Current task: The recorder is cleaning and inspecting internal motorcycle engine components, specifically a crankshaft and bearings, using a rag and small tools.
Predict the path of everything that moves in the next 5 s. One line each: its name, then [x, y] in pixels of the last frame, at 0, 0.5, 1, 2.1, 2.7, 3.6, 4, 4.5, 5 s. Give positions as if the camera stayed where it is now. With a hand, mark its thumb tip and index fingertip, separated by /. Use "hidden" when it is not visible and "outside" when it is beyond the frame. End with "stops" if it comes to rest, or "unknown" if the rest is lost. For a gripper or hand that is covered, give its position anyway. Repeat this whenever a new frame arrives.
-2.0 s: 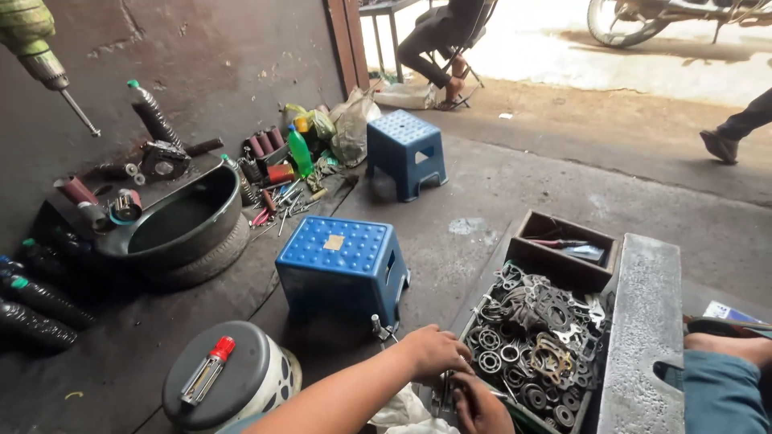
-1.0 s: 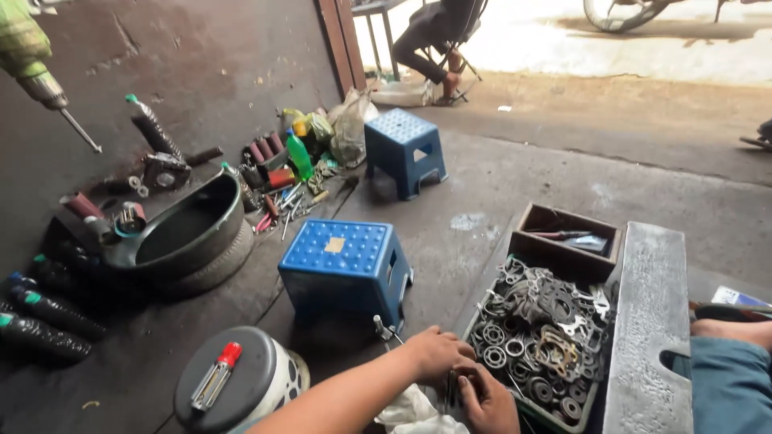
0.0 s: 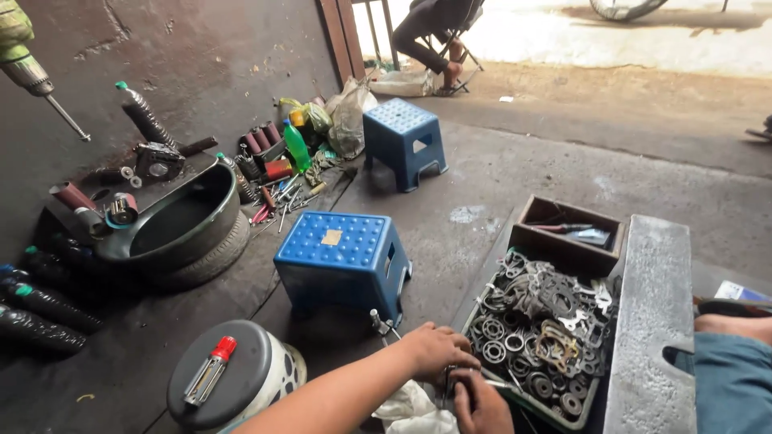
left hand: [443, 390]/[476, 371] [435, 388]/[475, 368] [437, 389]/[477, 369] [437, 389]/[472, 367] [437, 389]/[472, 368] [433, 389]/[471, 367] [442, 394]/[464, 334] [440, 400]/[432, 371] [441, 399]/[435, 370]

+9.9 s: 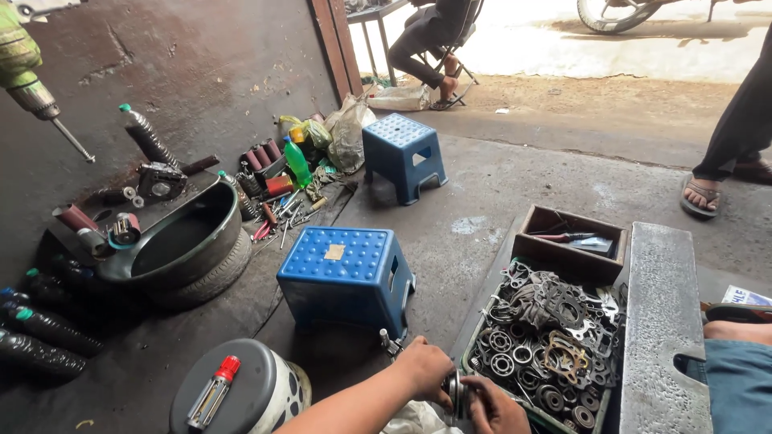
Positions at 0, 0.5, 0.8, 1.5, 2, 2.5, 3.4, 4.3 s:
right hand: [473, 403]/[465, 383] [473, 403]/[465, 389] [476, 402]/[468, 382] [470, 399]/[463, 368] [467, 404]/[463, 358] stops

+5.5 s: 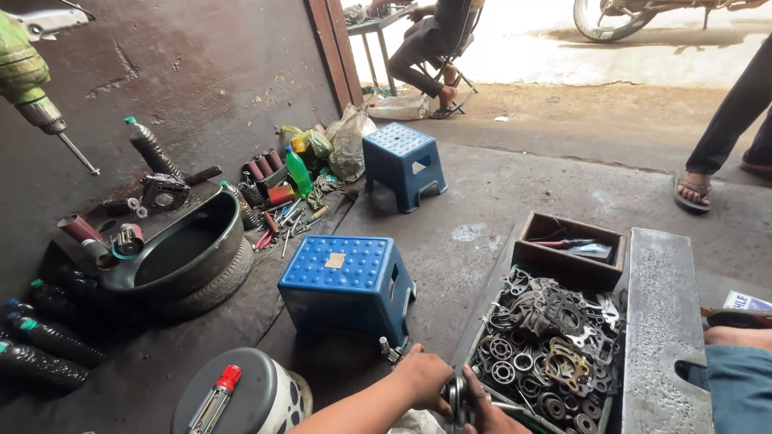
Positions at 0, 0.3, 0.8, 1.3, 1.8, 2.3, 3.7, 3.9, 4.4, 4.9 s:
right hand: [471, 425]/[466, 371] [471, 430]/[469, 379] [466, 419]/[464, 404] [470, 408]/[466, 400] [468, 412]/[465, 399] [469, 409]/[466, 399] [470, 415]/[466, 402] [474, 408]/[467, 395] [476, 417]/[470, 401] [479, 422]/[464, 393]

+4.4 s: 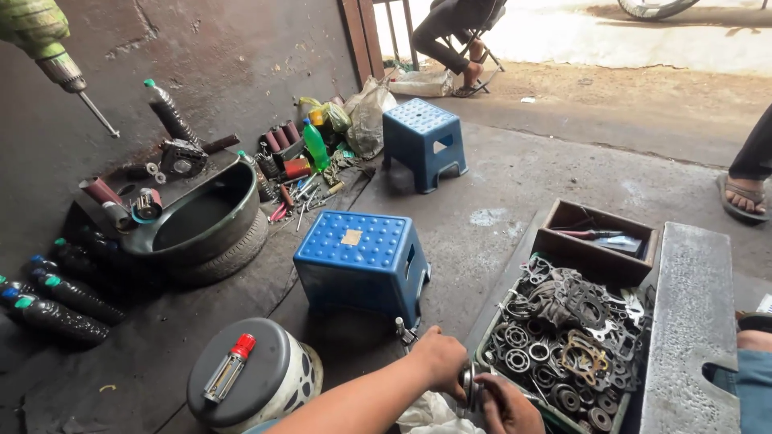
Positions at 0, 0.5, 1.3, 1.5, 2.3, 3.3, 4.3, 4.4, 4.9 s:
right hand: [483, 399]/[479, 383] [486, 405]/[474, 375] [484, 392]/[475, 365] [483, 391]/[475, 367] [484, 389]/[475, 370] stops

